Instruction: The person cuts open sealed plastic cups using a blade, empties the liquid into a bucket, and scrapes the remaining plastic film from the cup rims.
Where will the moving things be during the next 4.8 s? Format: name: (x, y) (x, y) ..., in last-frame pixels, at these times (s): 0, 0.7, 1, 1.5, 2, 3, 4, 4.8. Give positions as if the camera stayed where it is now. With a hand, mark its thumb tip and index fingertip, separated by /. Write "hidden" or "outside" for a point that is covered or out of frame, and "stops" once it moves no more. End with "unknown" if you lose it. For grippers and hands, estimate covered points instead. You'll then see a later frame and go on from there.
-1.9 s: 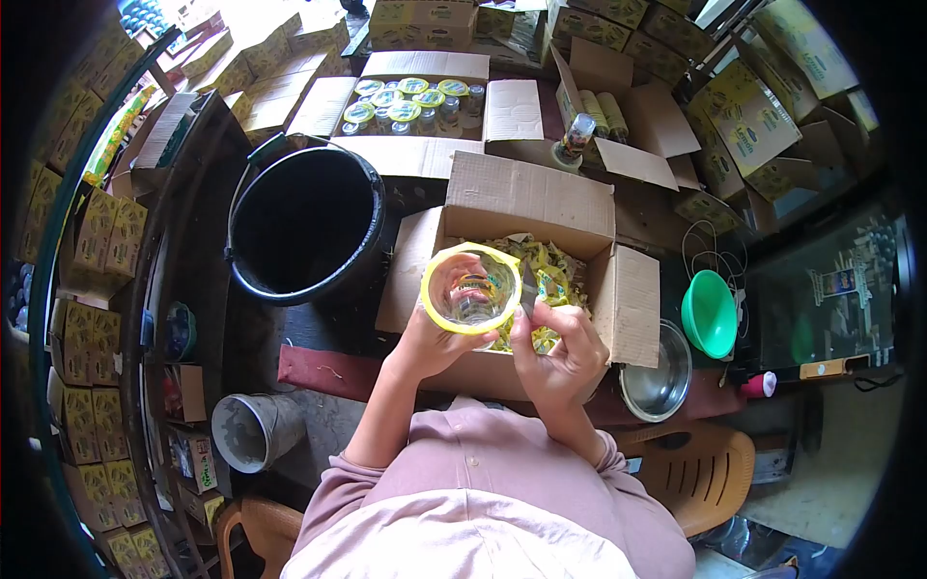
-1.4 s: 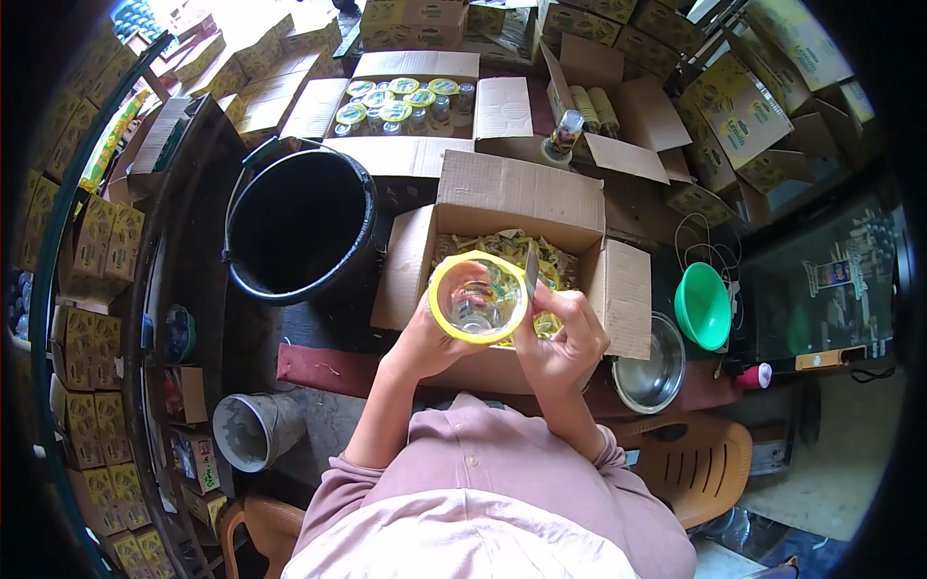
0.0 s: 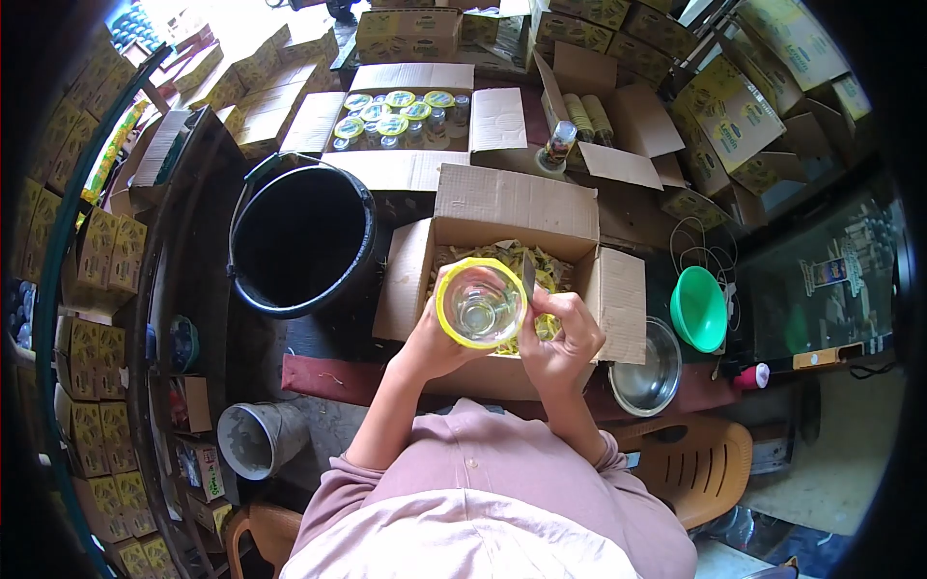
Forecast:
clear plastic cup with yellow rim: (481, 304) (475, 305) (480, 308) (478, 292) (484, 300) (485, 305) (484, 298) (486, 284)
left hand: (504, 341)/(483, 273) (502, 343)/(485, 277) (503, 348)/(494, 280) (506, 326)/(484, 265) (506, 337)/(493, 276) (500, 344)/(494, 278) (495, 338)/(498, 275) (502, 315)/(482, 258)

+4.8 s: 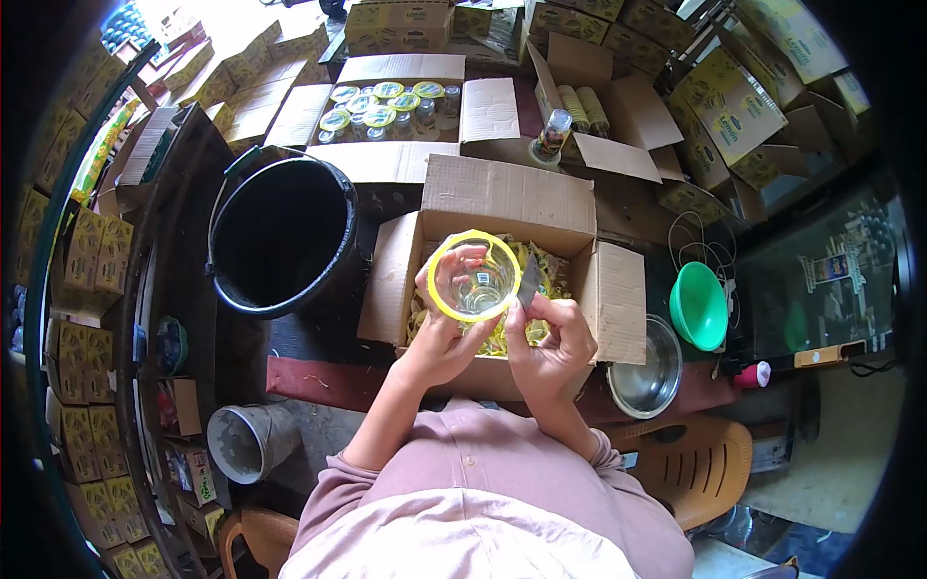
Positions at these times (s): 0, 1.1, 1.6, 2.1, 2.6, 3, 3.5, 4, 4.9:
small metal blade: (529, 279) (537, 263) (532, 274) (536, 276) (520, 267) (513, 266) (520, 279) (512, 283) (519, 269)
left hand: (493, 314)/(469, 250) (497, 322)/(466, 258) (494, 317)/(465, 253) (500, 320)/(473, 252) (475, 304)/(464, 250) (477, 314)/(462, 245) (493, 317)/(454, 249) (489, 316)/(444, 250) (478, 318)/(440, 259)
right hand: (514, 308)/(529, 299) (527, 290)/(537, 279) (524, 300)/(533, 288) (528, 299)/(539, 288) (514, 299)/(524, 286) (512, 297)/(521, 281) (512, 306)/(524, 294) (509, 307)/(517, 299) (514, 294)/(520, 279)

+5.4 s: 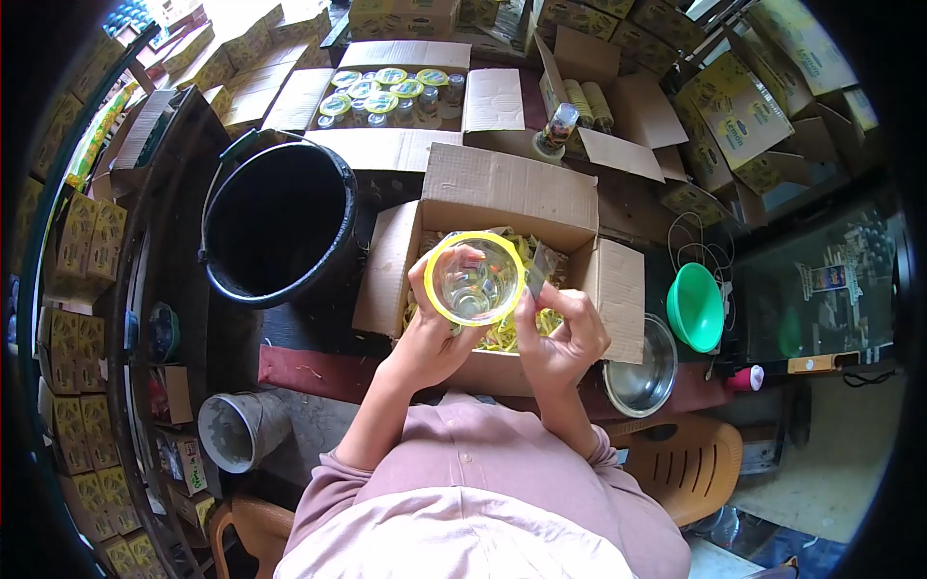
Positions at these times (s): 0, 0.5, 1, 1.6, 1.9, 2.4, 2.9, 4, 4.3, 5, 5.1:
clear plastic cup with yellow rim: (474, 281) (482, 288) (490, 291) (488, 297) (477, 280) (481, 283) (485, 294) (483, 299) stops
left hand: (484, 318)/(451, 252) (488, 323)/(468, 253) (492, 329)/(470, 256) (500, 334)/(486, 264) (498, 319)/(477, 250) (498, 320)/(481, 255) (494, 329)/(483, 265) (503, 337)/(492, 268) (501, 342)/(498, 281) (498, 346)/(505, 283) (499, 338)/(501, 275)

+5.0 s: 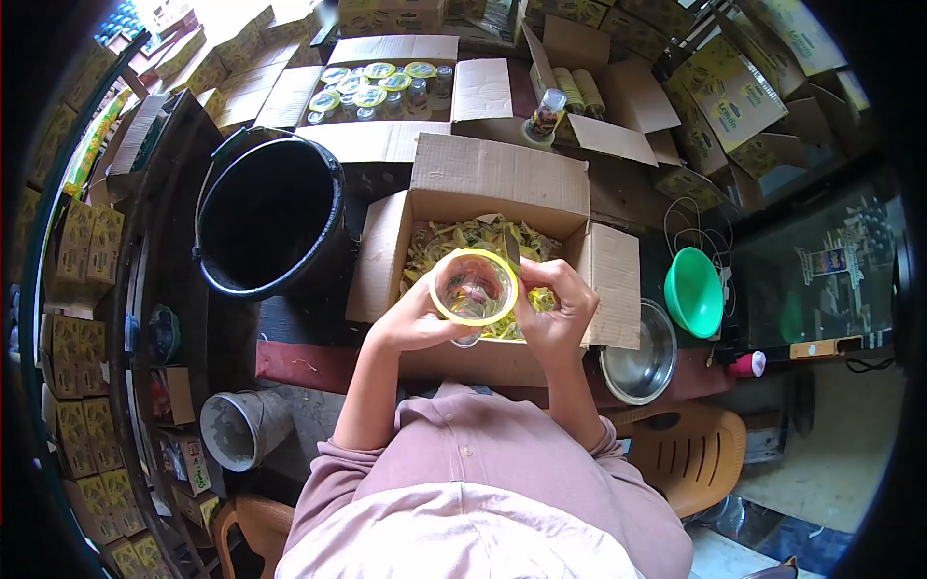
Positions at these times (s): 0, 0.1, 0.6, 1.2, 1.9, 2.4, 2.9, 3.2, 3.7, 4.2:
clear plastic cup with yellow rim: (471, 292) (470, 286) (461, 275) (465, 280) (473, 270) (477, 284) stops
small metal blade: (513, 250) (517, 248) (510, 259) (514, 250) (521, 247) (522, 251) (525, 265) (529, 255) (532, 270) (524, 264)
left hand: (482, 328)/(488, 264) (482, 320)/(484, 256) (489, 308)/(464, 241) (490, 319)/(467, 253) (487, 312)/(470, 235) (497, 320)/(482, 250) unknown
right hand: (513, 279)/(519, 265) (514, 279)/(521, 264) (508, 287)/(514, 275) (509, 280)/(517, 266) (518, 277)/(525, 266) (517, 279)/(527, 268) (517, 291)/(528, 283) (520, 286)/(532, 276) (523, 295)/(534, 288) (518, 292)/(529, 287)

